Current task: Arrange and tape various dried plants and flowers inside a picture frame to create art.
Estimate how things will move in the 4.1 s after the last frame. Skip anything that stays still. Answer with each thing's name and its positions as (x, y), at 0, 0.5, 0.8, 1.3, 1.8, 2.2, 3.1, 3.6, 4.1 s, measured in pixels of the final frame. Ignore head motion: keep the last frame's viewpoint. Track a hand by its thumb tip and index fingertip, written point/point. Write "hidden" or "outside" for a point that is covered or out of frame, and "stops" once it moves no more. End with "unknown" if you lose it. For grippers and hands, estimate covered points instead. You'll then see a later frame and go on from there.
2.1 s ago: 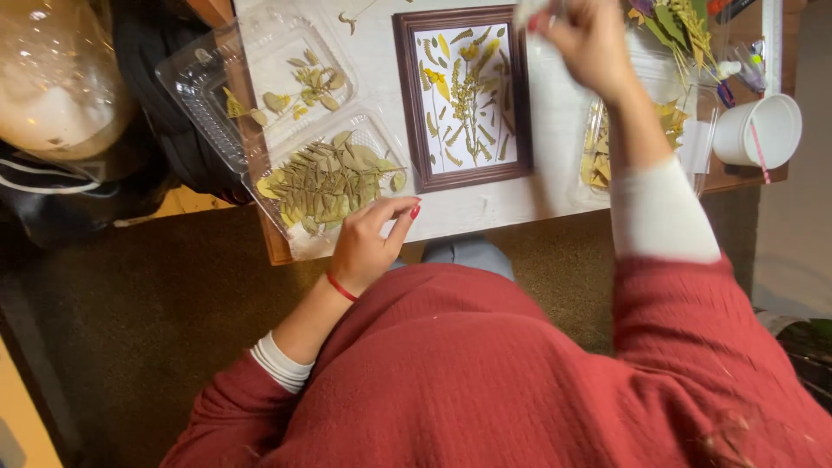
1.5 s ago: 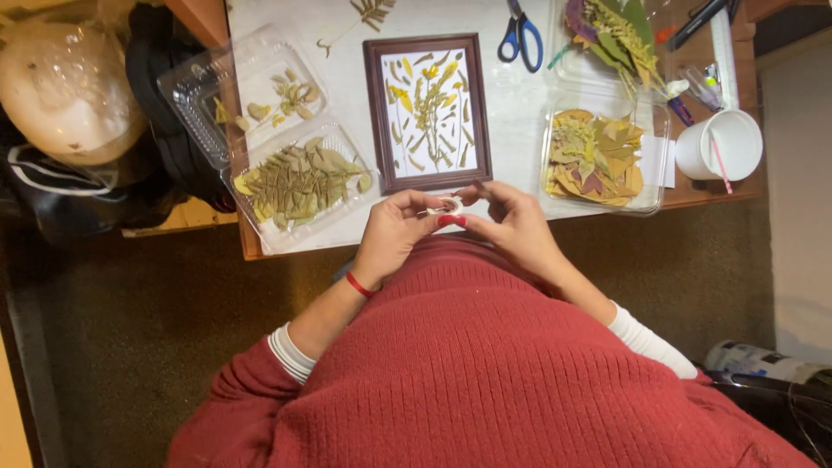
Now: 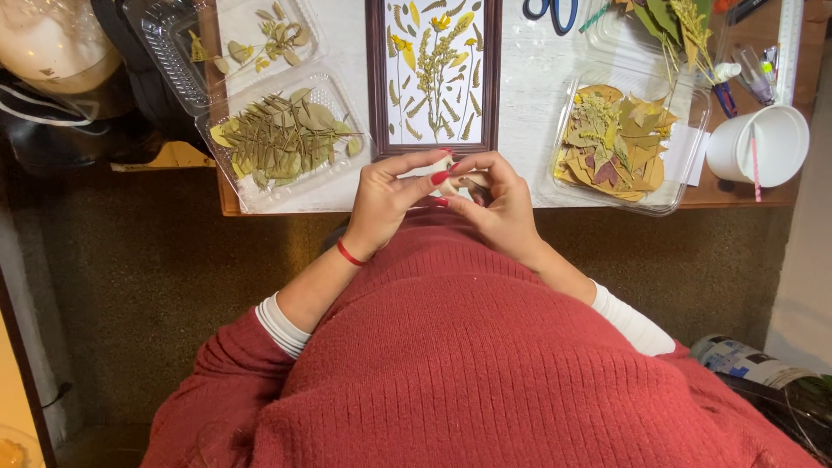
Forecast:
small white tape roll: (451, 187) (444, 180) (439, 178) (443, 163) (435, 168) (432, 172) (432, 189) (429, 192) (427, 194)
metal tweezers: (476, 191) (467, 194) (467, 181) (471, 178) (464, 185) (465, 188) (468, 196) stops
left hand: (437, 181)/(444, 156) (436, 190)/(450, 165) (434, 197)/(438, 162) (435, 187)/(438, 158) (434, 191)/(426, 147) (423, 187)/(431, 151) (433, 205)/(441, 167) (431, 208)/(439, 171) (428, 209)/(437, 175)
right hand: (446, 200)/(458, 169) (453, 206)/(458, 194) (451, 203)/(456, 182) (450, 183)/(468, 177) (448, 188)/(459, 174) (442, 190)/(444, 169) (445, 195)/(449, 188) (438, 199)/(442, 187) (437, 198)/(447, 191)

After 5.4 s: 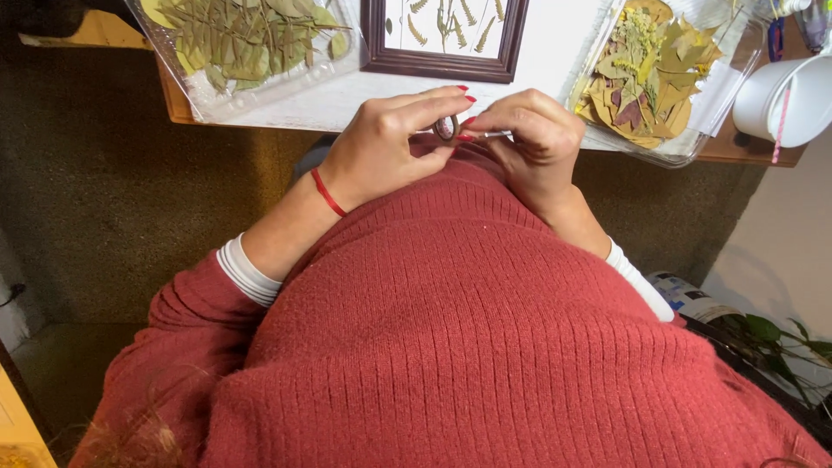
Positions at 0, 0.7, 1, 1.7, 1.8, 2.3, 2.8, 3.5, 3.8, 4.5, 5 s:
small white tape roll: (447, 127) (460, 119) (466, 118) (460, 115) (460, 114) (464, 102) (458, 96) (441, 92) (419, 91) (413, 96) (428, 111)
blue and black scissors: hidden hidden hidden hidden hidden hidden hidden hidden hidden outside (548, 114)
metal tweezers: (490, 135) (522, 113) (521, 116) (496, 116) (499, 114) outside hidden hidden hidden outside outside
left hand: (451, 142)/(470, 103) (460, 140)/(475, 87) (465, 139)/(476, 97) (464, 135)/(471, 102) (464, 133)/(472, 102) (458, 121)/(476, 84) (454, 120)/(469, 79) (441, 115)/(448, 73) (419, 114)/(421, 72) (414, 119)/(421, 80) (423, 127)/(439, 88)
right hand: (466, 127)/(473, 120) (491, 112)/(496, 105) (490, 113)/(495, 106) (488, 103)/(495, 99) (485, 101)/(494, 97) outside outside outside unknown

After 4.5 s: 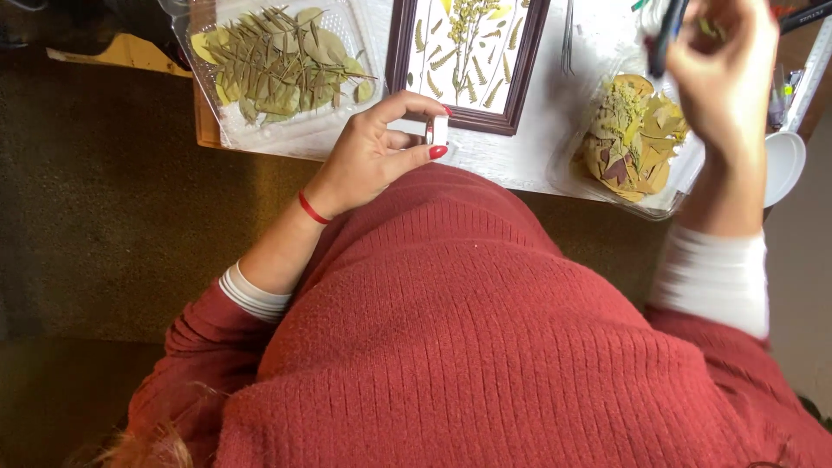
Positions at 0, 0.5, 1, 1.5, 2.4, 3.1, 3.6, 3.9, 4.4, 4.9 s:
small white tape roll: (437, 131) (450, 145) (444, 148) (444, 154) (445, 151) (451, 149) (449, 119) outside hidden hidden
blue and black scissors: (670, 26) (549, 156) (541, 154) (530, 156) (527, 155) (525, 159) (560, 124) outside outside outside
left hand: (435, 151)/(445, 119) (444, 159)/(461, 127) (438, 164)/(456, 132) (439, 169)/(459, 138) (443, 166)/(461, 135) (445, 165)/(463, 124) (441, 136)/(454, 73) outside outside outside
right hand: (663, 43)/(679, 22) (574, 191)/(563, 142) (564, 187)/(554, 140) (555, 190)/(543, 140) (552, 187)/(539, 140) (552, 183)/(537, 145) (554, 170)/(547, 117) outside outside outside

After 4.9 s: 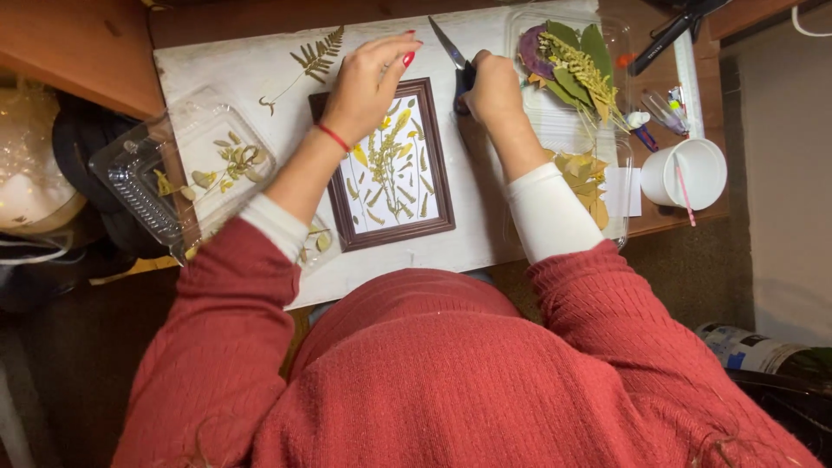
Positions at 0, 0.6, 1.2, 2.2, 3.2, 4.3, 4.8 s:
blue and black scissors: (463, 68) (461, 117) stops
small cut piece of tape: hidden hidden hidden (404, 187) (402, 193) (397, 205) (396, 208)
left hand: (403, 61)/(416, 45) (401, 176)/(412, 150) (396, 199)/(406, 177) (385, 208)/(398, 186) (384, 219)/(394, 193) (377, 222)/(391, 199) (378, 222)/(389, 200)
right hand: (464, 96)/(475, 68) (436, 159)/(416, 162) (431, 181)/(413, 182) (422, 186)/(405, 183) (421, 197)/(406, 196) stops

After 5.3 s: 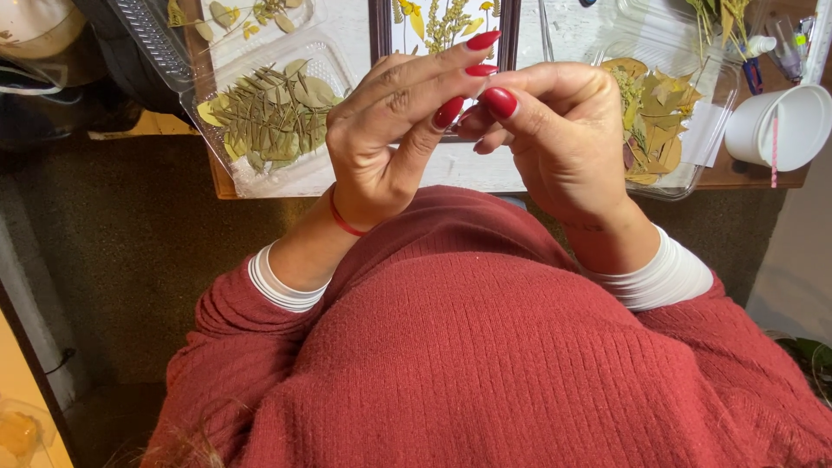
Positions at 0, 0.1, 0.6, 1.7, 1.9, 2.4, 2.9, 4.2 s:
small cut piece of tape: (471, 104) (471, 103) (469, 100) (469, 101) (469, 93) (467, 97) (462, 81) (416, 129)
left hand: (447, 113)/(471, 80) (446, 113)/(469, 82) (447, 109)/(470, 76) (447, 111)/(470, 76) (443, 104)/(468, 77) (447, 105)/(469, 74) (432, 95)/(459, 75) (408, 128)/(429, 124)
right hand: (506, 95)/(491, 95) (506, 95)/(492, 95) (507, 94)/(490, 94) (507, 90)/(491, 90) (505, 92)/(489, 88) (505, 86)/(486, 84) (493, 86)/(488, 84) (433, 127)/(444, 104)

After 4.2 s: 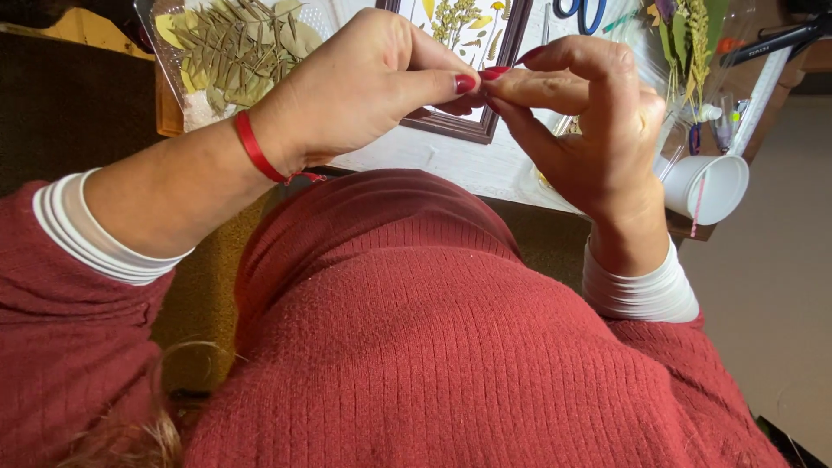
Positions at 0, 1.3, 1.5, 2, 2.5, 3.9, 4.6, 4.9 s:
metal tweezers: (546, 26) (546, 26) (546, 26) (546, 26) (546, 26) (546, 26) (526, 44) (534, 38)
left hand: (470, 83)/(488, 88) (456, 86)/(467, 91) (465, 80)/(480, 81) (427, 105)/(448, 92) (416, 114)/(427, 95) (419, 151)/(424, 131) (413, 143)/(421, 125) (414, 138)/(419, 115)
right hand: (496, 90)/(539, 61) (489, 96)/(544, 68) (500, 86)/(568, 59) (591, 40)/(644, 32) (578, 42)/(581, 23) (543, 60)/(561, 65) (543, 52)/(554, 56) (546, 48)/(555, 50)

